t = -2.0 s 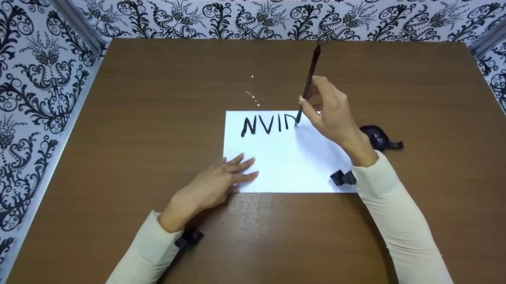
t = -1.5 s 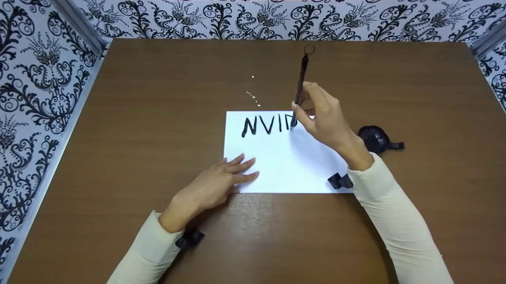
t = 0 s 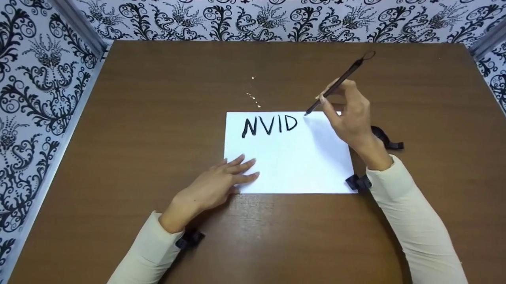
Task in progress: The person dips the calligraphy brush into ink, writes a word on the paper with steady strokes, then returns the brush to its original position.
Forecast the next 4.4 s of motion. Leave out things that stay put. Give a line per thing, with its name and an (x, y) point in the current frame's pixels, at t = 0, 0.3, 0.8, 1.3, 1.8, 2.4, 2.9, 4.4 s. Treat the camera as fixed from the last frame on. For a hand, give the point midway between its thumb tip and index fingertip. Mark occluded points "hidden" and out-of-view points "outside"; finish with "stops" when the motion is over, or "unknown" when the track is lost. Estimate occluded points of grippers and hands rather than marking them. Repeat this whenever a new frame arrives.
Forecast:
dark calligraphy brush: (334, 87) (334, 87) (331, 87) (328, 88) (326, 90) (322, 94) (335, 86) (336, 87)
right hand: (327, 93) (326, 93) (324, 94) (321, 97) (320, 99) (317, 103) (327, 97) (330, 93)

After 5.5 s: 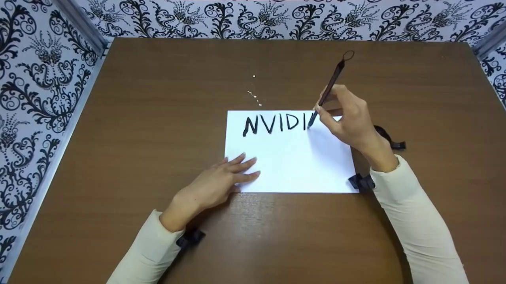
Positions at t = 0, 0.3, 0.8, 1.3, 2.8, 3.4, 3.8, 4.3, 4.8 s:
dark calligraphy brush: (327, 94) (338, 87) (344, 83) (342, 84) (352, 79) (343, 83) stops
right hand: (321, 104) (330, 97) (336, 91) (335, 91) (344, 88) (336, 92) stops

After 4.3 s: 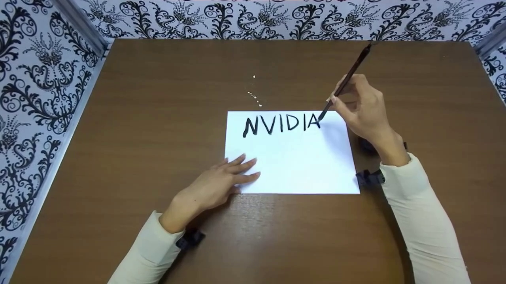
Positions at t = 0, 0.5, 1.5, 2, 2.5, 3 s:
dark calligraphy brush: (345, 82) (345, 82) (430, 69) (412, 109) (399, 126) (395, 130)
right hand: (336, 94) (338, 93) (435, 58) (415, 98) (400, 115) (395, 120)

